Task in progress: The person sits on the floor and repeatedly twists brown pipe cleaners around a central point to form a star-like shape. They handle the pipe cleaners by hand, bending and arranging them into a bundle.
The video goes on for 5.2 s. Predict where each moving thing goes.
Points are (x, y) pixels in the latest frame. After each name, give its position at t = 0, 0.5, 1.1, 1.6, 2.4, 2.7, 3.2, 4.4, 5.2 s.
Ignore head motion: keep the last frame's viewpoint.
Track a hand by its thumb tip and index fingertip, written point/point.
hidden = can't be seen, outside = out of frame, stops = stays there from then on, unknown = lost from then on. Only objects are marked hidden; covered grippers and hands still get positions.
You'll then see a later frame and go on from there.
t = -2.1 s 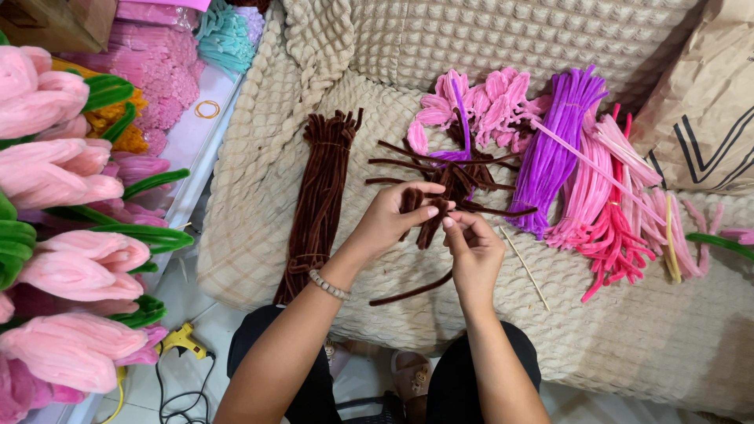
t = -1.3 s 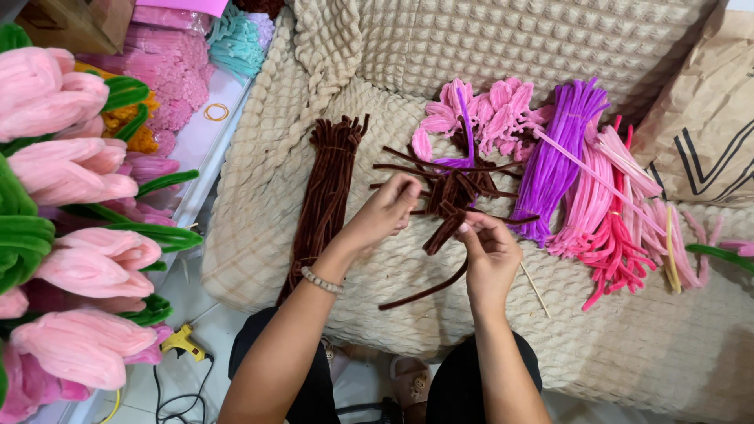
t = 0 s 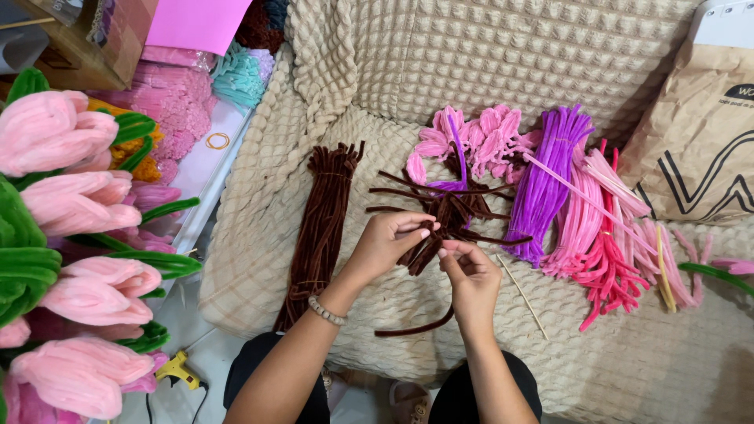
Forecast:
twisted brown pipe cleaner piece: (432, 241) (439, 247) (427, 233) (420, 228) (395, 220) (429, 262) (456, 266) (467, 255) (432, 289)
left hand: (431, 231)/(436, 212) (443, 250)/(448, 237) (423, 230)/(434, 230) (419, 223)/(428, 226) (390, 209)/(395, 221) (420, 250)/(417, 263) (446, 293)/(434, 301) (447, 271)/(450, 288) (430, 287)/(433, 302)
right hand: (440, 251)/(445, 241) (447, 248)/(454, 242) (433, 254)/(434, 241) (436, 253)/(434, 250) (479, 241)/(482, 238) (507, 230)/(498, 227) (470, 235)/(462, 224) (522, 213)/(522, 213) (441, 287)/(434, 280)

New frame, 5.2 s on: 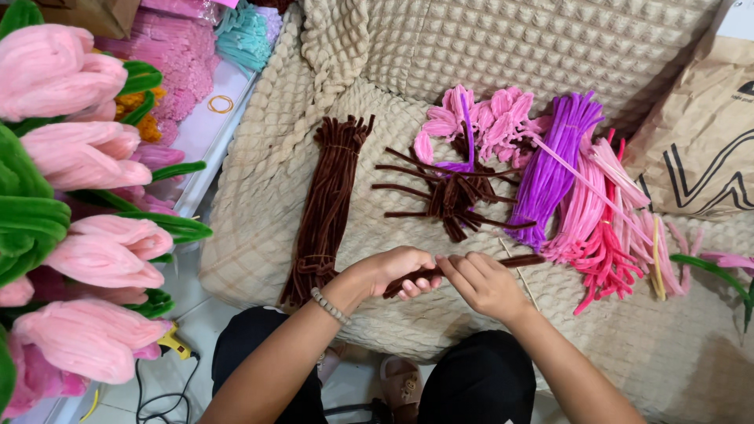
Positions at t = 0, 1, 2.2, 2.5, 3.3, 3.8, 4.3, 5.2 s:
twisted brown pipe cleaner piece: (438, 271) (441, 284) (442, 194) (440, 201) (441, 217) (436, 220) (433, 220) (428, 216)
left hand: (435, 268)/(438, 284) (437, 284)/(439, 288) (438, 208)/(445, 204) (437, 209)/(442, 205) (445, 217)/(447, 198) (450, 212)/(440, 213) (440, 209)/(446, 200) (434, 210)/(439, 195)
right hand: (448, 269)/(441, 261) (444, 282)/(449, 292) (423, 230)/(418, 252) (428, 231)/(423, 238) (469, 217)/(462, 217) (453, 224)/(451, 226) (421, 236)/(414, 241) (421, 230)/(413, 244)

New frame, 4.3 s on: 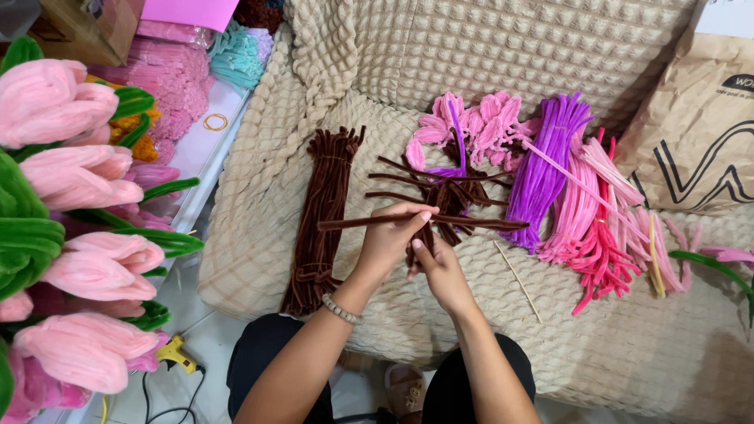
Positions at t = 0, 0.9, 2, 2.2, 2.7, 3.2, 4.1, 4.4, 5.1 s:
large bundle of brown pipe cleaners: (323, 217) (323, 217) (323, 217) (323, 217) (316, 199) (397, 252) (416, 276) (417, 282) (390, 288)
twisted brown pipe cleaner piece: (424, 224) (419, 220) (417, 210) (440, 182) (450, 194) hidden hidden hidden hidden
left hand: (429, 213)/(434, 204) (422, 214)/(427, 199) (421, 199)/(422, 189) (379, 194)/(366, 166) (340, 183)/(302, 154) (437, 220)/(415, 181) (446, 239)/(425, 197) (445, 247)/(428, 199) (429, 268)/(419, 215)
right hand: (414, 240)/(408, 245) (415, 235)/(407, 249) (423, 225)/(408, 224) (440, 199)/(439, 193) (449, 197)/(466, 198) (426, 224)/(427, 219) (437, 220)/(442, 206) (438, 224)/(437, 217) (545, 205)/(535, 207)

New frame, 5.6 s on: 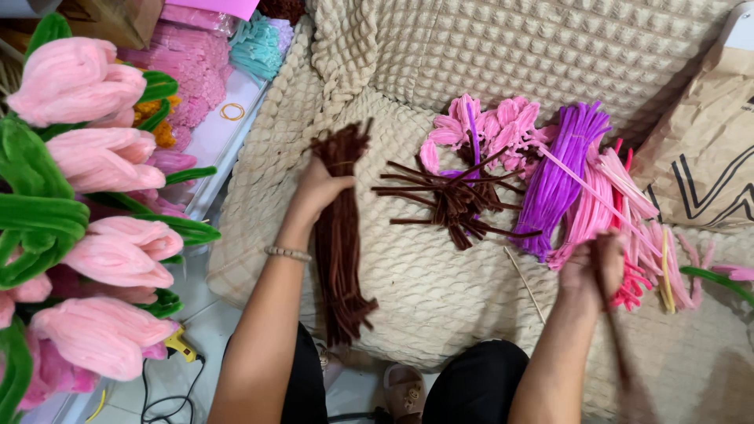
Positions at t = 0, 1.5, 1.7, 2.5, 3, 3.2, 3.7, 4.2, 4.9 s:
small bunch of brown pipe cleaners: (613, 318) (471, 237) (464, 241) (444, 280) (467, 269) (457, 261) (452, 302) (451, 283) (482, 285)
left hand: (354, 185)/(347, 158) (459, 240)/(459, 260) (465, 239)/(463, 258) (472, 256)/(476, 272) (442, 289)/(441, 302) (421, 278)/(419, 288) (431, 295)/(436, 283) (449, 294)/(454, 308) (441, 329)/(468, 334)
right hand: (610, 237)/(598, 233) (505, 216)/(477, 209) (478, 221)/(455, 215) (519, 219)/(500, 231) (555, 213)/(547, 223) (576, 220)/(569, 227) (509, 215)/(506, 230) (538, 214)/(531, 226) (572, 211)/(565, 222)

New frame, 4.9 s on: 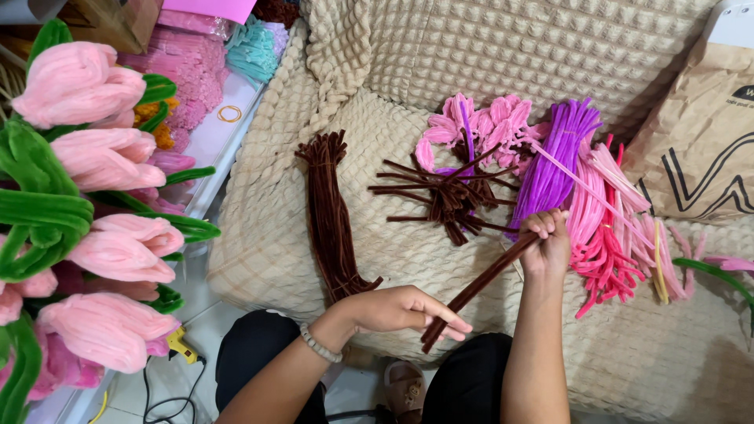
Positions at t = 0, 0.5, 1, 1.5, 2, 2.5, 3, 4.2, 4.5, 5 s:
small bunch of brown pipe cleaners: (479, 283) (477, 287) (476, 282) (478, 286) (478, 270) (441, 262) (435, 260) (432, 279) (435, 281) (428, 274)
left hand: (439, 325)/(466, 329) (426, 376)/(464, 341) (429, 365)/(462, 328) (418, 375)/(458, 343) (432, 325)/(453, 330) (433, 252)/(440, 268) (440, 240)/(434, 259) (437, 256)/(448, 228) (435, 249)/(447, 235) (425, 229)/(435, 227)
right hand: (567, 208)/(560, 219) (560, 207)/(551, 220) (567, 210)/(553, 216) (560, 209)/(549, 219) (535, 212)/(534, 208) (475, 219)/(460, 223) (443, 236)/(424, 230) (438, 246)/(423, 250) (431, 249)/(420, 264) (416, 260)/(408, 260)

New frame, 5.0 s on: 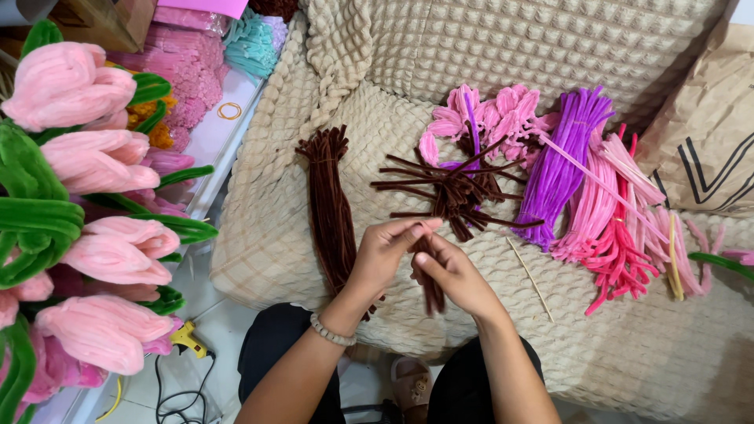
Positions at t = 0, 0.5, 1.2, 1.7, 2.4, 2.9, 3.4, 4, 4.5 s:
small bunch of brown pipe cleaners: (429, 270) (391, 230) (376, 224) (373, 223) (386, 258) (376, 260) (391, 286) (405, 250) (418, 245)
left hand: (425, 224)/(436, 222) (364, 196)/(378, 198) (329, 193)/(344, 192) (322, 187)/(336, 184) (376, 196)/(388, 210) (367, 196)/(375, 205) (392, 214)/(398, 220) (408, 218)/(418, 235) (411, 240)/(437, 235)
right hand: (417, 256)/(408, 255) (408, 256)/(401, 258) (412, 248)/(400, 249) (409, 254)/(401, 245) (397, 264)/(374, 262) (404, 266)/(393, 252) (386, 282)/(386, 284) (403, 262)/(396, 266) (425, 257)/(419, 272)

